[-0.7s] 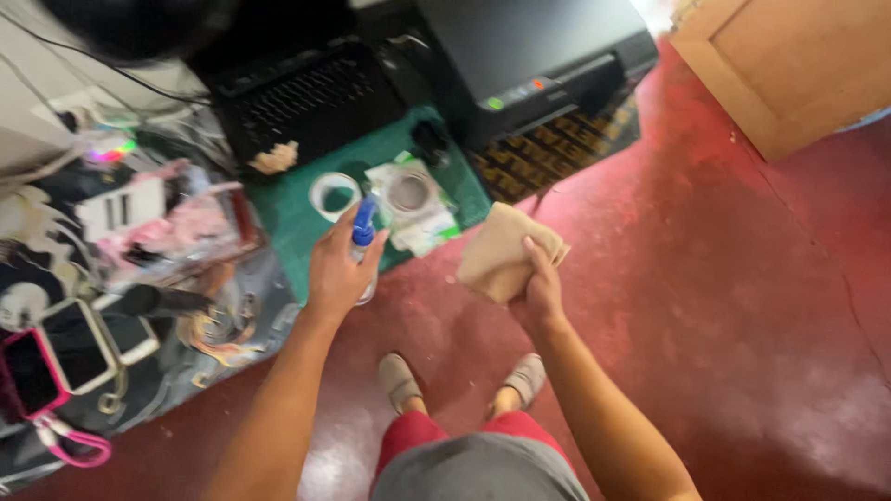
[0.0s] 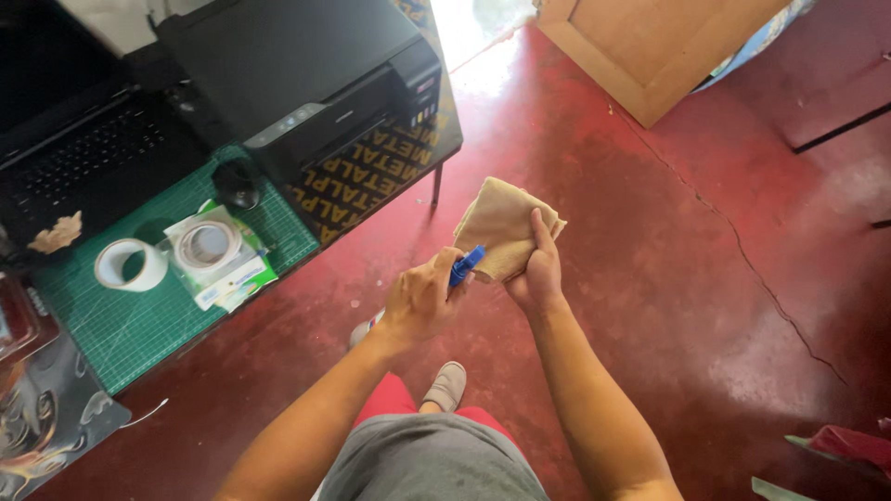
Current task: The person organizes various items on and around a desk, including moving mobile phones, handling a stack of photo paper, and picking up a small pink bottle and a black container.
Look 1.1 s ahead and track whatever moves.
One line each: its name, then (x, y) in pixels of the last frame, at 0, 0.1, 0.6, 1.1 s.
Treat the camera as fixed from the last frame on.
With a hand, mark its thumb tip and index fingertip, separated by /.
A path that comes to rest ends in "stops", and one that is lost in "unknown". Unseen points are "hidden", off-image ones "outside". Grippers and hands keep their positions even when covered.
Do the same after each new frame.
small spray bottle with blue nozzle: (458, 271) (459, 262) (422, 199) (372, 145)
folded beige cloth: (505, 228) (505, 221) (469, 180) (452, 115)
left hand: (467, 277)/(457, 261) (469, 260)/(453, 255) (429, 207)/(421, 178) (381, 152)/(359, 115)
right hand: (539, 212)/(519, 201) (540, 205)/(519, 193) (487, 160)/(472, 155) (480, 86)/(455, 87)

